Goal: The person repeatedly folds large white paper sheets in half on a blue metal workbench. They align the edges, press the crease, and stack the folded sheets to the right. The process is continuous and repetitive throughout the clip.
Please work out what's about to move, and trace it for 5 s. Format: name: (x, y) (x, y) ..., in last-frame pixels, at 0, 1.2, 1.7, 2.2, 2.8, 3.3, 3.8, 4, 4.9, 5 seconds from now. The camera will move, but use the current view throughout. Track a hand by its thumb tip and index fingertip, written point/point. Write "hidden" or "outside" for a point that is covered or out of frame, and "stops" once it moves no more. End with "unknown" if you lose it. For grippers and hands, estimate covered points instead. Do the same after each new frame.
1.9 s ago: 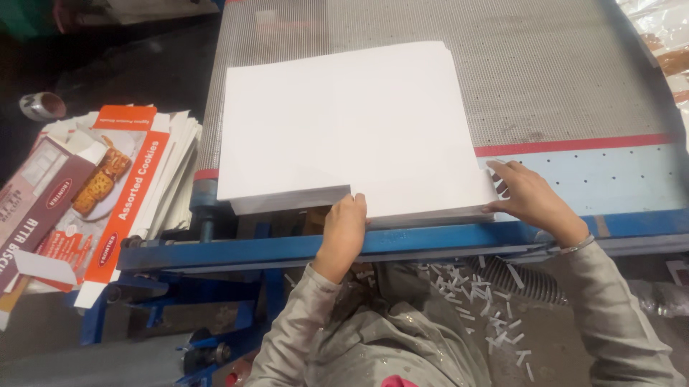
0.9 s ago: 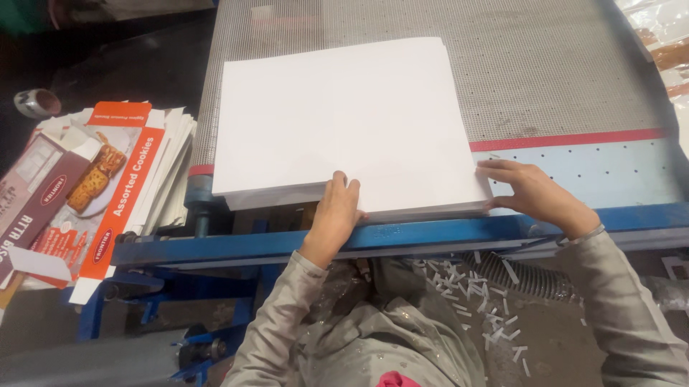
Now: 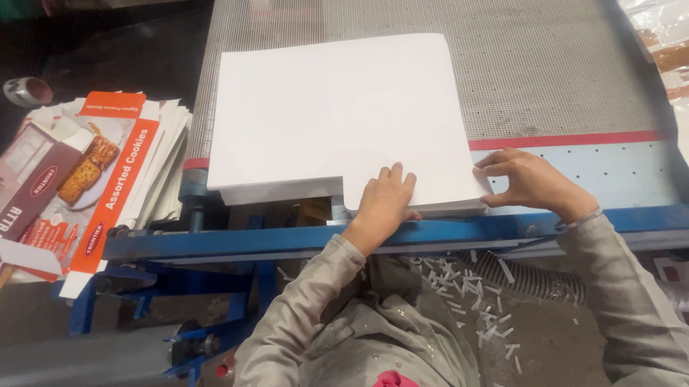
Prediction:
left hand: (418, 220)/(406, 186) (422, 197)/(401, 189) (408, 195)/(409, 190) (411, 195)/(405, 191) (377, 191)/(366, 186) (373, 170)/(380, 138) (420, 133)/(411, 106) (415, 138)/(395, 103) (425, 136)/(420, 109) (427, 135)/(416, 111)
right hand: (485, 200)/(480, 174) (485, 189)/(478, 171) (487, 171)/(480, 168) (464, 179)/(455, 175) (448, 178)/(453, 176) (442, 163)/(439, 142) (422, 142)/(422, 126) (396, 125)/(401, 106) (434, 130)/(430, 107) (436, 135)/(430, 114)

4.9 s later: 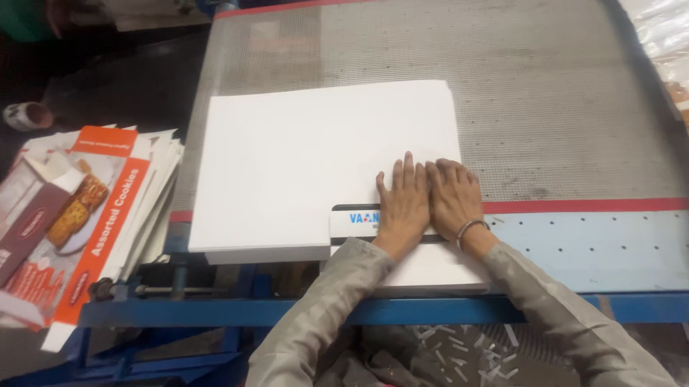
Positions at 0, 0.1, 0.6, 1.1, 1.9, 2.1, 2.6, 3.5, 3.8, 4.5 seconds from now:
first bunch of white folder sheets: (328, 168) (331, 165) (335, 159) (363, 148) (419, 129) (421, 124) (419, 124) (423, 125) (422, 124) (337, 119)
left hand: (425, 193)/(420, 163) (427, 193)/(415, 165) (360, 246)/(332, 201) (335, 204)/(328, 189) (355, 267)/(351, 264) (348, 255)/(347, 252) (349, 234)/(343, 216) (340, 236)/(345, 210) (348, 286)/(347, 218) (340, 213)/(344, 204)
right hand: (434, 187)/(431, 161) (437, 191)/(431, 168) (442, 202)/(457, 168) (504, 263)/(484, 252) (371, 261)/(362, 264) (362, 248)/(357, 252) (357, 242)/(365, 227) (347, 239)/(347, 240) (374, 255)/(361, 249) (493, 205)/(477, 205)

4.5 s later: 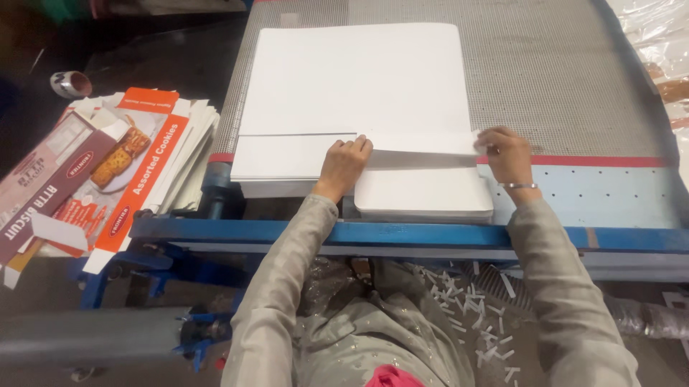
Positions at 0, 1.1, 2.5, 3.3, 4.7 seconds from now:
first bunch of white folder sheets: (357, 83) (404, 60) stops
second bunch of white folder sheets: (355, 161) (350, 158) (349, 156) stops
left hand: (361, 153)/(364, 144) (374, 214)/(353, 197) (385, 190)/(371, 181) (420, 137)/(413, 115) (420, 143)/(405, 121)
right hand: (493, 146)/(479, 144) (493, 197)/(484, 179) (427, 179)/(432, 181) (417, 160)/(417, 154) (425, 140)/(436, 114)

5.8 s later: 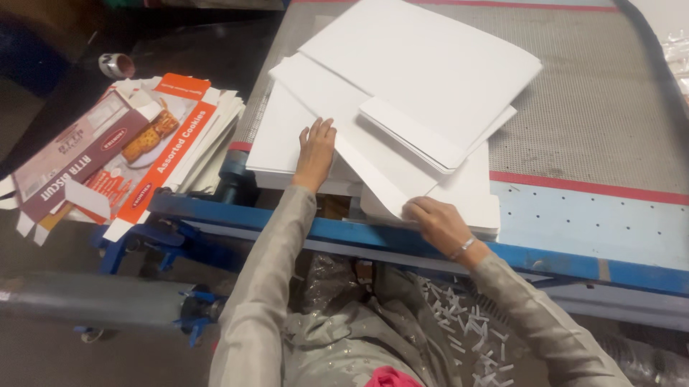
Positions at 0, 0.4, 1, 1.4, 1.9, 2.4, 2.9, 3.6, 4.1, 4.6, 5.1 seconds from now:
first bunch of white folder sheets: (420, 75) (420, 75) (420, 75) (420, 75) (420, 75) (414, 74) (373, 93) (342, 112) (351, 122) (347, 117) (350, 114)
second bunch of white folder sheets: (361, 129) (357, 114) (353, 115) (349, 112) (351, 112) (348, 116) (390, 124) (354, 125) stops
left hand: (325, 147)/(334, 131) (363, 196)/(364, 175) (361, 196)/(342, 184) (360, 190)/(340, 179) (361, 193)/(353, 191) (349, 178)/(357, 185) (379, 203)/(379, 201) (371, 194)/(357, 170) (378, 190)/(367, 181) (402, 179)/(393, 163) (431, 187)/(433, 180)
right hand: (420, 217)/(409, 212) (376, 199)/(371, 190) (366, 189)/(378, 172) (365, 185)/(378, 173) (374, 190)/(378, 174) (393, 137)/(395, 127) (370, 182)/(375, 171) (421, 217)/(421, 197) (427, 187)/(430, 187) (440, 180)/(450, 175) (447, 185)/(446, 182)

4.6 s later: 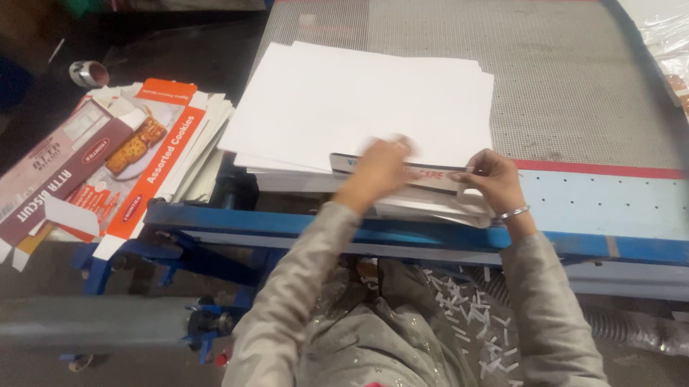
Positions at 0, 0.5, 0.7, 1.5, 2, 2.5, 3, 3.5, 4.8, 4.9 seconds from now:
left hand: (420, 176)/(408, 159) (450, 183)/(451, 175) (450, 188)/(450, 180) (452, 187)/(453, 178) (452, 190)/(454, 178) (459, 180)/(450, 177) (434, 171)/(427, 153) (388, 152)/(389, 131) (442, 162)/(446, 139) (442, 158)/(447, 143)
right hand: (456, 175)/(465, 169) (464, 179)/(462, 176) (460, 180)/(461, 178) (460, 179)/(464, 174) (469, 186)/(475, 184) (486, 219)/(489, 210) (469, 183)/(475, 177) (481, 177)/(479, 173) (422, 141)/(434, 107) (435, 118)/(454, 84)

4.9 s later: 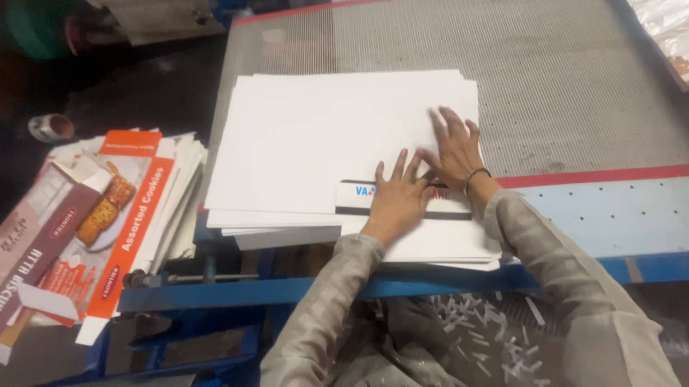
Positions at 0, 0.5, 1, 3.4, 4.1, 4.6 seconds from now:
white and blue printed folder sheet: (342, 146) (338, 148) (343, 161) (620, 131) (567, 147) (570, 151)
left hand: (430, 194)/(433, 175) (424, 199)/(418, 166) (437, 274)/(424, 231) (358, 235)/(323, 203) (379, 274)/(362, 238) (377, 274)/(364, 235)
right hand: (418, 149)/(434, 109) (426, 180)/(428, 161) (443, 246)/(443, 233) outside (684, 193)/(687, 204) (605, 212)/(609, 212)

